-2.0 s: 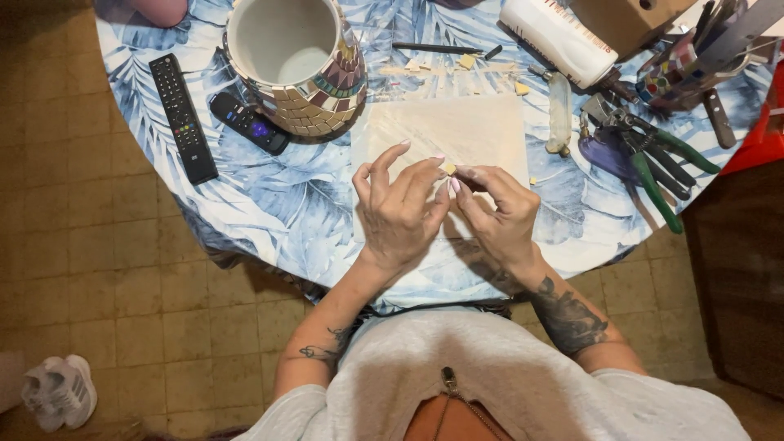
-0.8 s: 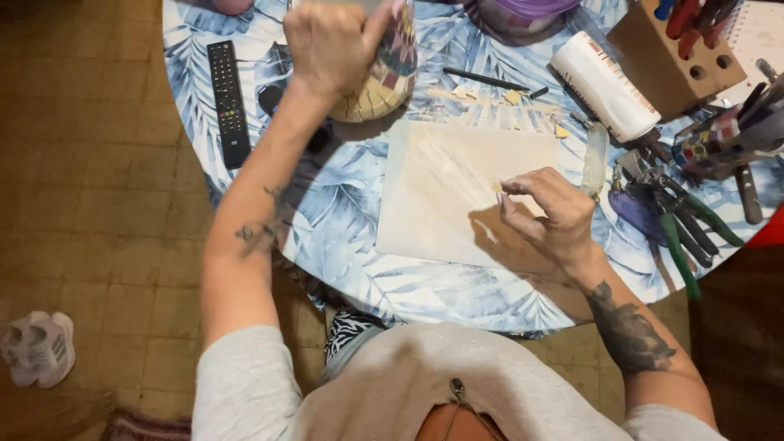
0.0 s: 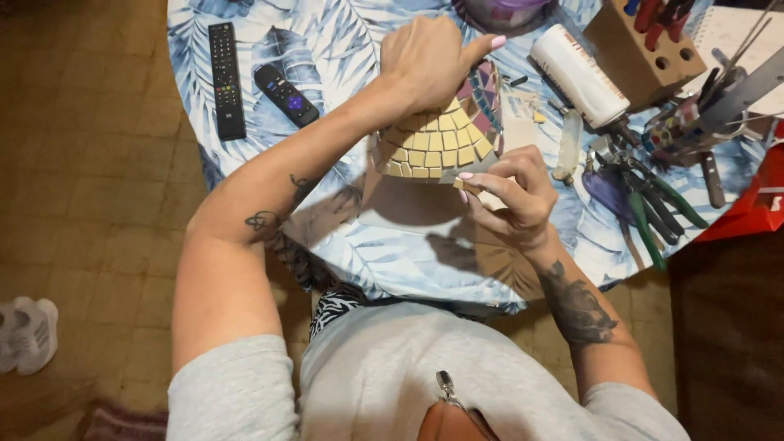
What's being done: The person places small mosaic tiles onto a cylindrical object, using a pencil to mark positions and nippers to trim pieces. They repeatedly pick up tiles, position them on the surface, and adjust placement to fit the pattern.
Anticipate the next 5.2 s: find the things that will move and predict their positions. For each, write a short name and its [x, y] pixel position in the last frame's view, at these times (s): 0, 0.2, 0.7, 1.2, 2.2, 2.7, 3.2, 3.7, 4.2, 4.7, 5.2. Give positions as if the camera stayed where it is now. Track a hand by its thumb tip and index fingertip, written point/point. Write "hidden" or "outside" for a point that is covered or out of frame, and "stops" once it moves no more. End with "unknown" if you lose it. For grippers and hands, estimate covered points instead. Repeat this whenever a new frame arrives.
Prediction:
mosaic-tiled pot: [439, 123] [440, 118] [436, 111] [442, 110] stops
small yellow tile: [461, 184] [460, 171] [458, 153] [459, 146] [455, 134] [455, 134] [483, 158] [496, 147] [496, 152] [497, 156] [499, 146]
left hand: [500, 37]/[438, 72] [498, 38]/[440, 76] [491, 27]/[436, 64] [491, 16]/[437, 66] [497, 30]/[437, 66] [496, 29]/[439, 65] [492, 26]/[437, 58] stops
right hand: [464, 183]/[468, 173] [469, 169]/[467, 161] [461, 150]/[463, 138] [460, 149]/[462, 142] [453, 139]/[463, 129] [454, 139]/[464, 128] [482, 164]/[485, 137] [456, 164]/[459, 132] [472, 168]/[483, 142] [455, 172]/[458, 137] [458, 162]/[460, 128]

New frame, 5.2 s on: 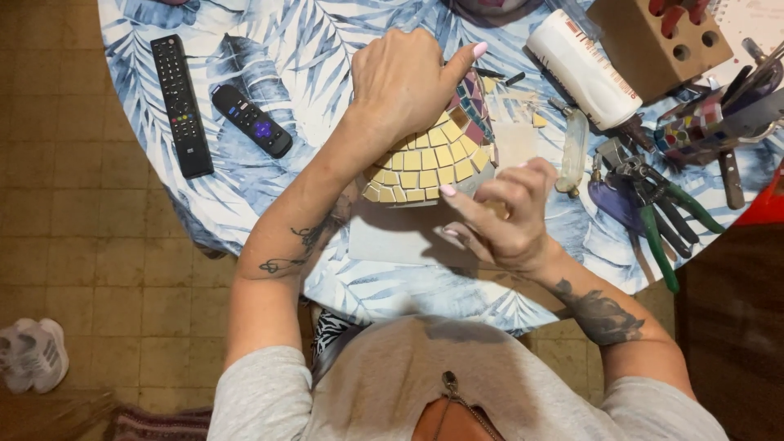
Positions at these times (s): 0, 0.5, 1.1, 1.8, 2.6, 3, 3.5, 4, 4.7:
small yellow tile: [496, 209] [446, 194] [445, 194] hidden hidden hidden hidden hidden hidden
small yellow tile: hidden hidden hidden [496, 78] [496, 78] [511, 89] [530, 104] [551, 120] [483, 189]
left hand: [481, 43]/[416, 87] [481, 45]/[420, 88] [481, 46]/[422, 95] [473, 46]/[424, 110] [471, 47]/[429, 111] [474, 44]/[425, 110] [469, 44]/[416, 107] [468, 45]/[405, 99] [467, 44]/[416, 90]
right hand: [449, 228]/[449, 188] [448, 195]/[460, 186] [445, 194]/[460, 187] [567, 120]/[562, 110] [512, 107]/[516, 94] [489, 86]/[500, 81] [525, 58]/[513, 54] [548, 128]/[559, 95] [494, 192]/[492, 180]

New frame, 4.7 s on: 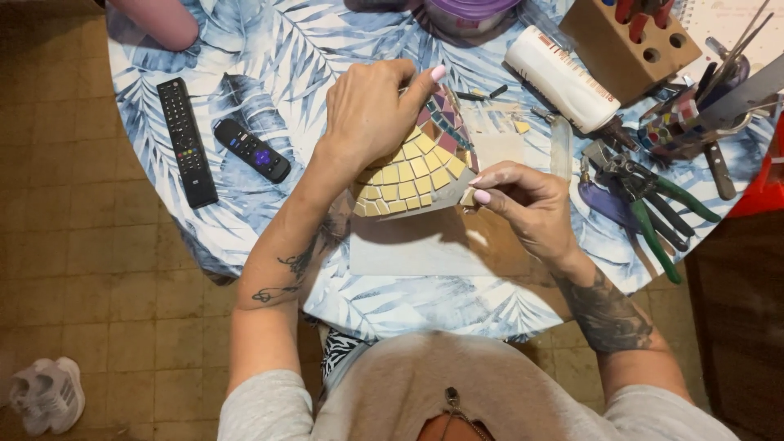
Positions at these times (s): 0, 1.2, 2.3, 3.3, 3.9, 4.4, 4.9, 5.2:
small yellow tile: [468, 196] [438, 188] stops
black pencil: [468, 96] [468, 96] [468, 96] [468, 96] [468, 96] [459, 82] [496, 209] [476, 209]
left hand: [439, 65]/[398, 109] [422, 155]/[420, 70] [441, 220]/[439, 82] [454, 200]/[435, 81] [446, 193]/[431, 86] [448, 192]/[430, 86] [444, 189]/[435, 80] [439, 187]/[429, 77]
right hand: [478, 198]/[475, 187] [441, 194]/[442, 171] [442, 193]/[443, 173] [439, 197]/[451, 167] [507, 89]/[514, 86] [479, 95]/[486, 96] [452, 211]/[470, 197] [444, 199]/[454, 192]

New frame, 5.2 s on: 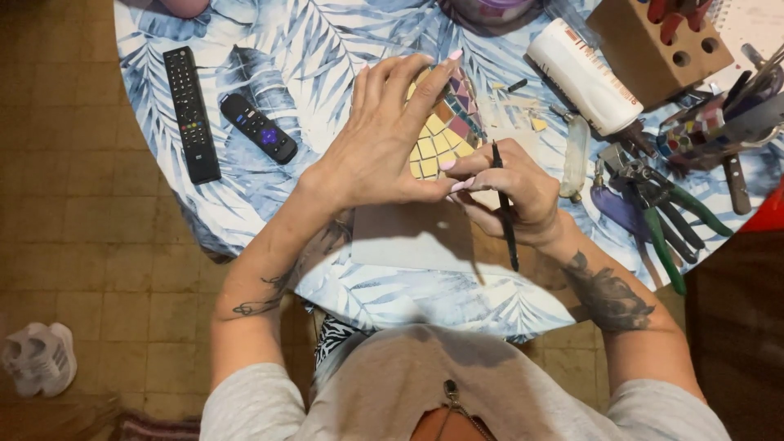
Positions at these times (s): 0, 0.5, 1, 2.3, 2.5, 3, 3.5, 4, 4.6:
left hand: [453, 179]/[454, 61] [461, 213]/[455, 69] [468, 213]/[458, 78] [460, 199]/[456, 84] [461, 201]/[457, 86] [460, 194]/[458, 89] [455, 195]/[459, 90] [458, 191]/[456, 89] [463, 195]/[457, 88]

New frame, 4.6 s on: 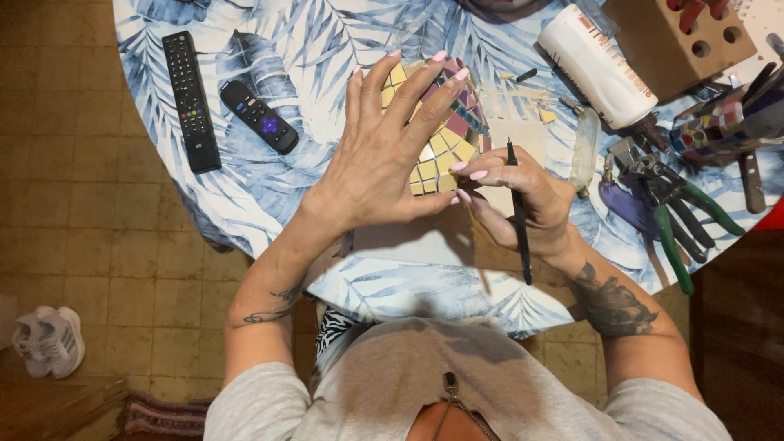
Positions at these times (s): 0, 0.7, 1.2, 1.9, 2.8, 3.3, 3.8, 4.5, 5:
black pencil: [519, 211] [520, 211] [517, 216] [525, 216] [521, 218] [521, 225] [519, 227] [557, 244] [531, 249]
left hand: [467, 193]/[463, 81] [461, 192]/[468, 104] [455, 194]/[463, 117] [458, 193]/[459, 122] [460, 194]/[462, 125] [462, 194]/[461, 125] [455, 196]/[472, 133] stops
right hand: [467, 186]/[479, 178] [470, 184]/[475, 182] [465, 197]/[471, 192] [478, 187]/[483, 187] [473, 186]/[475, 187] [482, 187]/[477, 191] [485, 191]/[475, 191] [544, 221]/[534, 180] [479, 226]/[493, 224]

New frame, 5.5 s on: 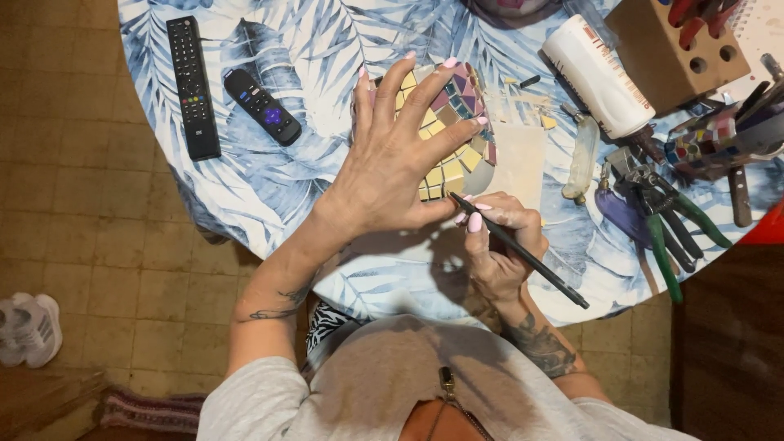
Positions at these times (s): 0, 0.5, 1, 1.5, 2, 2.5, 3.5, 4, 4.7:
black pencil: [518, 250] [517, 248] [517, 248] [518, 247] [518, 247] [517, 246] [519, 247] [521, 248] [535, 241]
left hand: [456, 198]/[478, 128] [454, 198]/[478, 127] [454, 200]/[476, 128] [452, 198]/[477, 127] [453, 200]/[478, 127] [453, 199]/[478, 128] [457, 202]/[479, 128] [458, 201]/[477, 131] [473, 196]/[482, 129]
right hand: [476, 218]/[485, 216] [475, 217]/[487, 214] [476, 215]/[486, 214] [475, 216]/[486, 215] [475, 217]/[487, 214] [477, 217]/[485, 214] [479, 216]/[488, 213] [479, 216]/[490, 213] [497, 211]/[509, 213]

